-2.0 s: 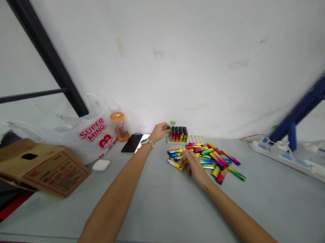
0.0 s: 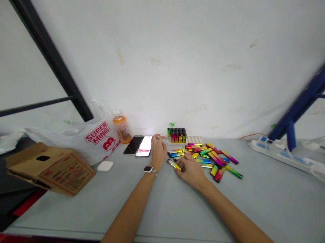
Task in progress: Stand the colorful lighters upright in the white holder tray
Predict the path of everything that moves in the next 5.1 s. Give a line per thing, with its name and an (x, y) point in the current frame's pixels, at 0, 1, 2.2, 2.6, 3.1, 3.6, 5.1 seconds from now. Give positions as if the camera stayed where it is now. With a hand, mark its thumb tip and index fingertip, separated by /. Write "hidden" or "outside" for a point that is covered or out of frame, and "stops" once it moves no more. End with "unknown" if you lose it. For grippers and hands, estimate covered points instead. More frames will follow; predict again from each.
gold metallic lighter: (175, 165) (182, 160) (191, 160) (191, 160) (191, 160) (191, 160) (181, 154)
left hand: (162, 144)/(166, 137) (180, 157)/(181, 159) (187, 155)/(188, 159) (187, 155)/(187, 161) (187, 156)/(186, 162) (187, 155)/(186, 161) (183, 153)/(183, 149)
right hand: (177, 168)/(178, 165) (183, 163)/(185, 157) (194, 149)/(192, 165) (192, 151)/(191, 166) (193, 149)/(191, 165) (193, 151)/(191, 165) (181, 156)/(180, 153)

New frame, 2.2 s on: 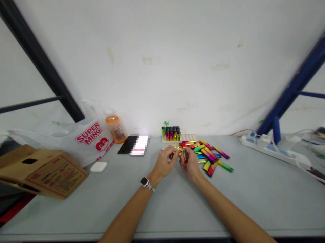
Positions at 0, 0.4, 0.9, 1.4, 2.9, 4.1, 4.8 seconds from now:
gold metallic lighter: (183, 157) (183, 157) (184, 157) (184, 157) (174, 151) (163, 132) (163, 133)
left hand: (179, 152)/(180, 156) (179, 153)/(179, 158) (179, 153)/(179, 159) (179, 152)/(179, 158) (175, 150)/(176, 147) (163, 130)/(165, 128) (161, 136)/(164, 127)
right hand: (186, 146)/(185, 162) (184, 148)/(183, 162) (185, 147)/(183, 162) (185, 148)/(184, 162) (173, 154)/(173, 151) (169, 160)/(168, 156) (179, 158)/(176, 156)

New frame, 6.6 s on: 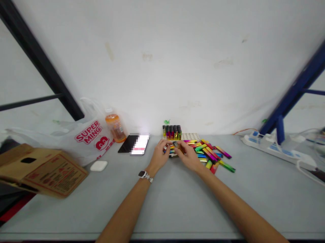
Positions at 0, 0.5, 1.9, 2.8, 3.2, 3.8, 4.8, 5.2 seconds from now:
gold metallic lighter: (174, 145) (176, 150) (177, 150) (177, 149) (181, 156) (163, 134) stops
left hand: (170, 145)/(173, 145) (172, 148)/(175, 149) (173, 150)/(175, 151) (174, 149)/(177, 149) (183, 154)/(181, 151) (163, 133)/(163, 129) (163, 135)/(165, 128) (161, 139)/(164, 131)
right hand: (175, 148)/(174, 147) (178, 151)/(183, 162) (180, 150)/(184, 162) (182, 148)/(181, 160) (186, 147)/(180, 155) (178, 148)/(176, 153) (177, 149)/(174, 155) (174, 154)/(174, 154)

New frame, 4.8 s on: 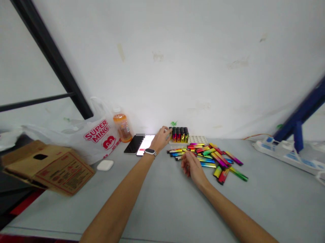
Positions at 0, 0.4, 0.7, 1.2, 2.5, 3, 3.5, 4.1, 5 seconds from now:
gold metallic lighter: (180, 158) (180, 158) (181, 157) (187, 160) (196, 159) (195, 159) (195, 159) (195, 160) (186, 161)
left hand: (169, 137)/(172, 130) (168, 141)/(171, 132) (169, 152)/(174, 153) (173, 155)/(178, 155) (188, 158)/(192, 158) (188, 159)/(192, 161) (187, 160)/(192, 163) (187, 160)/(191, 163) (186, 153)/(188, 150)
right hand: (186, 152)/(182, 159) (182, 157)/(182, 157) (185, 163)/(183, 157) (185, 160)/(186, 160) (197, 148)/(195, 162) (194, 152)/(192, 163) (195, 152)/(193, 164) (195, 151)/(193, 164) (185, 155)/(185, 156)

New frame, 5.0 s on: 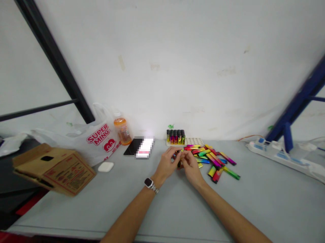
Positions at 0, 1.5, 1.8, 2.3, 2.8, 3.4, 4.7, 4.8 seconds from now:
gold metallic lighter: (180, 161) (168, 136) stops
blue gradient lighter: hidden (191, 169) (193, 168) (186, 154) (187, 159) (186, 160) stops
left hand: (181, 154)/(183, 151) (168, 138)/(170, 134) (171, 141)/(173, 137) (181, 150)/(182, 151) (183, 158)/(184, 155) (186, 161)/(184, 158) (187, 159)/(185, 156) (185, 157)/(184, 154)
right hand: (180, 155)/(180, 156) (193, 164)/(186, 160) (198, 170)/(190, 166) (182, 157)/(180, 154) (187, 148)/(185, 161) (187, 153)/(183, 160) stops

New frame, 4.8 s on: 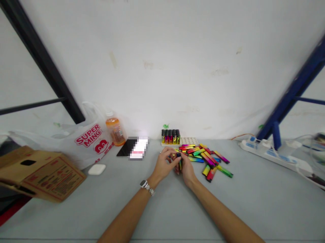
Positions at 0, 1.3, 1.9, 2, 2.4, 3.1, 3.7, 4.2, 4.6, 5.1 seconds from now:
blue gradient lighter: (180, 161) (164, 137) stops
blue gradient lighter: (167, 155) (167, 155) (167, 155) (167, 155) (165, 156) (182, 156) (190, 160) stops
left hand: (180, 158)/(178, 155) (164, 137)/(166, 136) (159, 140)/(165, 136) (159, 140)/(165, 136) (158, 146)/(162, 141) (173, 155)/(177, 153) (187, 160)/(189, 157) (185, 162)/(185, 159) stops
right hand: (180, 151)/(176, 160) (171, 159)/(170, 158) (171, 161)/(170, 159) (172, 161)/(170, 160) (170, 161)/(167, 155) (176, 156)/(177, 156) (190, 151)/(189, 161) unknown

